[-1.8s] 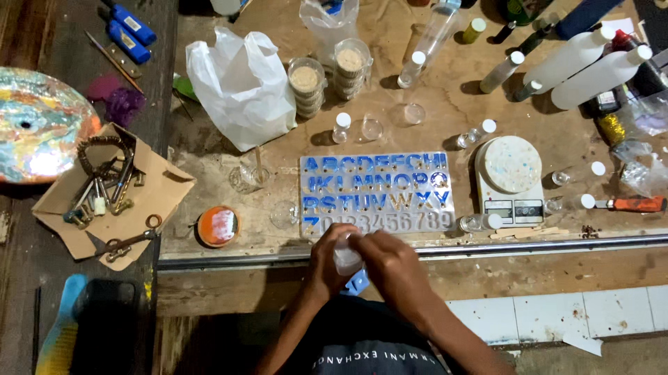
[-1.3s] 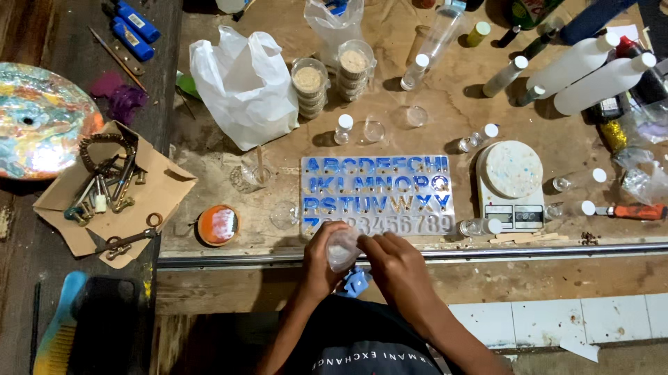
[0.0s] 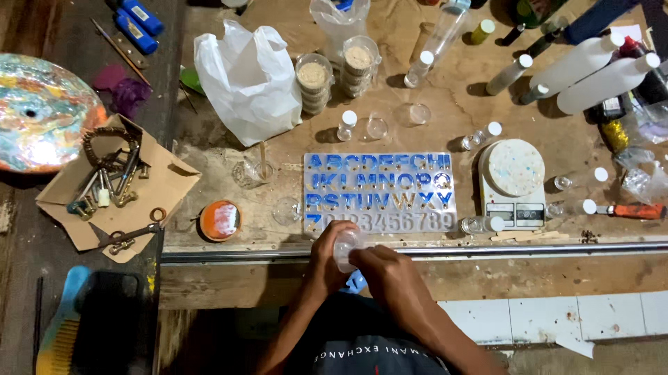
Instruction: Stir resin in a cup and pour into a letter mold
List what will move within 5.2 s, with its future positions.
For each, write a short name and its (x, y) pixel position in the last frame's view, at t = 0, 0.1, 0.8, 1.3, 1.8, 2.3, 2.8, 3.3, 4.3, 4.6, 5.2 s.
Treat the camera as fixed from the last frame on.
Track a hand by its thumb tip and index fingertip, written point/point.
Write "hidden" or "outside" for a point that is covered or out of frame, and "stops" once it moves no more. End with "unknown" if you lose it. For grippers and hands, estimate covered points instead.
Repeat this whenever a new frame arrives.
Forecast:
thin stirring stick: (349, 253) (349, 243) (350, 257) (346, 249) (342, 241) hidden hidden hidden (346, 252) (352, 244) (354, 233)
right hand: (368, 266)/(355, 267) (364, 259)/(352, 258) (373, 279)/(364, 275) (359, 257)/(358, 259) (348, 249)/(345, 248) (350, 257)/(337, 251) (353, 250)/(347, 247) (346, 247)/(341, 238) (363, 264)/(351, 262) (366, 255)/(356, 249) (356, 244)/(350, 242)

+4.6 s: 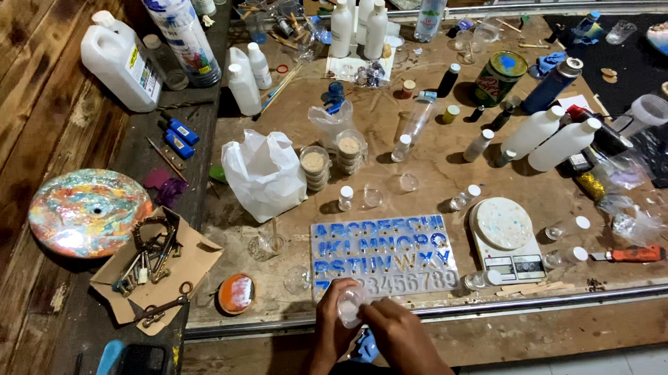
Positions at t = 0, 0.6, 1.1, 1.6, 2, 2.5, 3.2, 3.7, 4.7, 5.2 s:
small clear plastic cup of resin: (352, 306) (354, 309) (350, 308) (357, 309) (353, 312) (353, 306) (360, 313) (365, 301) stops
thin stirring stick: (357, 307) (358, 296) (355, 315) (359, 295) (362, 300) (366, 308) (365, 308) (364, 307) (372, 303) (366, 298)
left hand: (369, 309)/(359, 288) (375, 318)/(361, 288) (372, 311)/(357, 291) (378, 314)/(366, 293) (375, 316)/(367, 288) (376, 322)/(369, 293) (380, 322)/(378, 294) (373, 322)/(383, 295) (384, 305)/(365, 275) (374, 305)/(365, 280)
right hand: (371, 317)/(361, 311) (361, 307)/(355, 305) (371, 323)/(357, 318) (365, 314)/(354, 308) (359, 303)/(347, 302) (375, 318)/(369, 319) (378, 310)/(364, 300) (373, 326)/(365, 327) (380, 308)/(377, 308) (361, 309)/(364, 315)

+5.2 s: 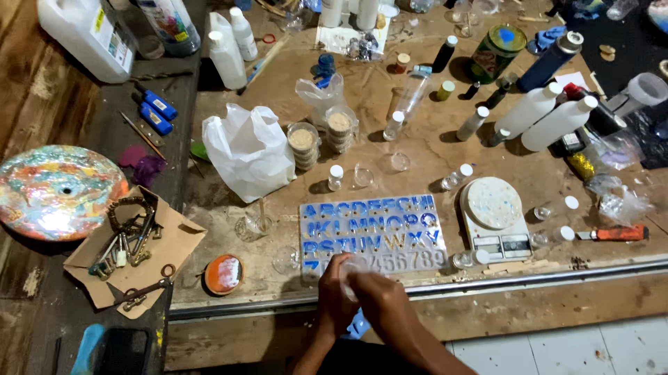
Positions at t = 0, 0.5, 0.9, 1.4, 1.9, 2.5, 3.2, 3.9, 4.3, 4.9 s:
small clear plastic cup of resin: (351, 277) (343, 285) (343, 283) (340, 282) (341, 282) (343, 279) (342, 282) (350, 291) (367, 296) (383, 304)
thin stirring stick: (356, 277) (349, 272) (348, 273) (348, 281) (346, 277) (353, 268) (352, 279) (351, 291) hidden hidden
left hand: (363, 284)/(354, 259) (367, 296)/(350, 264) (364, 287)/(353, 264) (361, 286)/(348, 261) (367, 291)/(349, 262) (354, 284)/(347, 260) (361, 290)/(345, 262) (372, 295)/(358, 272) (390, 299)/(376, 276) (404, 306)/(388, 277)
right hand: (350, 288)/(353, 294) (355, 286)/(349, 281) (358, 283)/(350, 280) (362, 291)/(351, 292) (356, 286)/(352, 281) (360, 280)/(354, 276) (362, 290)/(357, 296) (376, 297)/(364, 299) (387, 301)/(375, 304) (396, 311)/(389, 304)

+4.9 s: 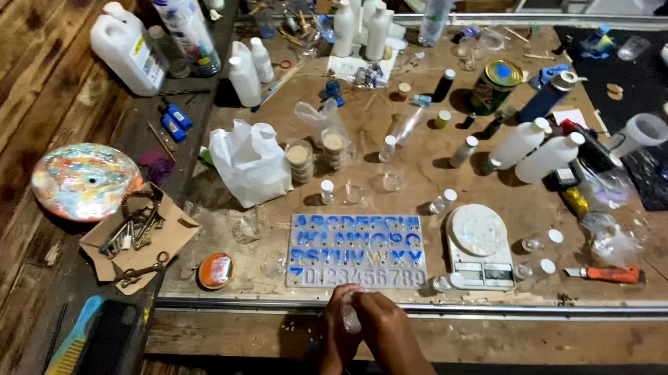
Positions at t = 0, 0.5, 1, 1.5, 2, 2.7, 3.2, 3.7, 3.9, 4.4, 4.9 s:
small clear plastic cup of resin: (351, 314) (321, 306) (289, 297) (292, 288) (324, 289) (367, 298) (336, 284) (314, 287) (315, 291) (312, 291) (320, 298)
thin stirring stick: hidden hidden (290, 286) (300, 286) (333, 290) (377, 295) (337, 288) (311, 290) (325, 284) (315, 296) (317, 297)
left hand: (369, 318)/(359, 289) (343, 311)/(329, 283) (310, 304)/(302, 278) (312, 296)/(303, 270) (348, 295)/(340, 270) (371, 302)/(384, 289) (351, 294)/(352, 273) (333, 300)/(325, 273) (316, 301)/(325, 277) (332, 301)/(322, 276) (338, 307)/(332, 285)
right hand: (359, 319)/(351, 312) (339, 316)/(323, 306) (299, 298)/(291, 298) (309, 299)/(308, 294) (330, 296)/(323, 290) (387, 310)/(380, 297) (343, 299)/(343, 308) (323, 304)/(317, 306) (331, 292)/(326, 285) (328, 316)/(316, 315) (319, 296)/(316, 298)

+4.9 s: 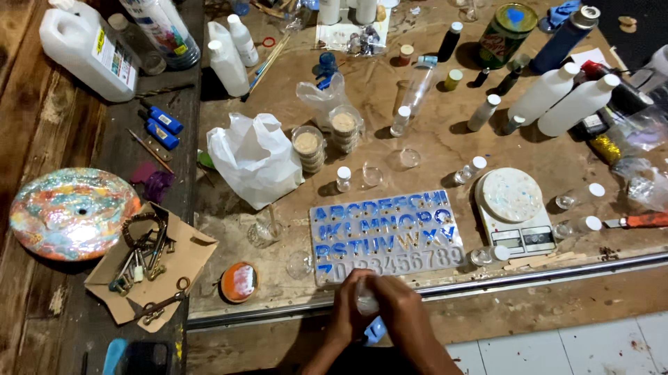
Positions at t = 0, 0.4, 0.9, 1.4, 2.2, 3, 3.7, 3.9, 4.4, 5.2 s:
small clear plastic cup of resin: (365, 297) (362, 302) (354, 295) (350, 298) (350, 298) (352, 286) (353, 279) (355, 272) stops
thin stirring stick: (363, 296) (365, 295) (367, 295) hidden hidden (356, 276) (358, 271) (359, 271) (362, 269) (375, 264)
left hand: (387, 303)/(375, 280) (384, 307)/(374, 284) (377, 299)/(368, 282) (368, 301)/(361, 285) (368, 298)/(358, 282) (373, 291)/(361, 266) (374, 287)/(361, 262) (374, 288)/(368, 263) (372, 286)/(368, 257) (373, 285)/(366, 257)
right hand: (367, 296)/(364, 298) (376, 309)/(366, 307) (387, 308)/(370, 293) (367, 324)/(352, 320) (359, 322)/(345, 314) (371, 289)/(357, 278) (371, 281)/(362, 279) (356, 286)/(342, 281) (375, 285)/(366, 287) (389, 269)/(381, 265)

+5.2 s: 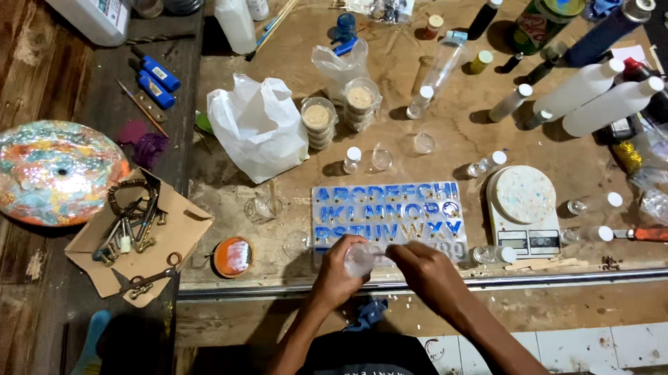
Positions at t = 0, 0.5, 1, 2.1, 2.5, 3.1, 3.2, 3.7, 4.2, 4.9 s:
thin stirring stick: (379, 254) (378, 260) (377, 260) (373, 266) (374, 265) (370, 268) (364, 266) (379, 266) (379, 246) (367, 267)
left hand: (372, 274)/(369, 245) (378, 271)/(369, 240) (369, 282)/(380, 257) (378, 275)/(373, 244) (374, 273)/(371, 245) (385, 270)/(375, 243) (384, 267)/(374, 241) (386, 267)/(371, 237) (384, 262)/(372, 237) (381, 270)/(371, 244)
right hand: (393, 261)/(385, 256) (394, 264)/(382, 262) (395, 272)/(385, 267) (397, 272)/(378, 270) (396, 273)/(377, 265) (382, 279)/(370, 276) (380, 282)/(367, 282) (389, 276)/(384, 274) (391, 255)/(385, 250) (377, 282)/(367, 280)

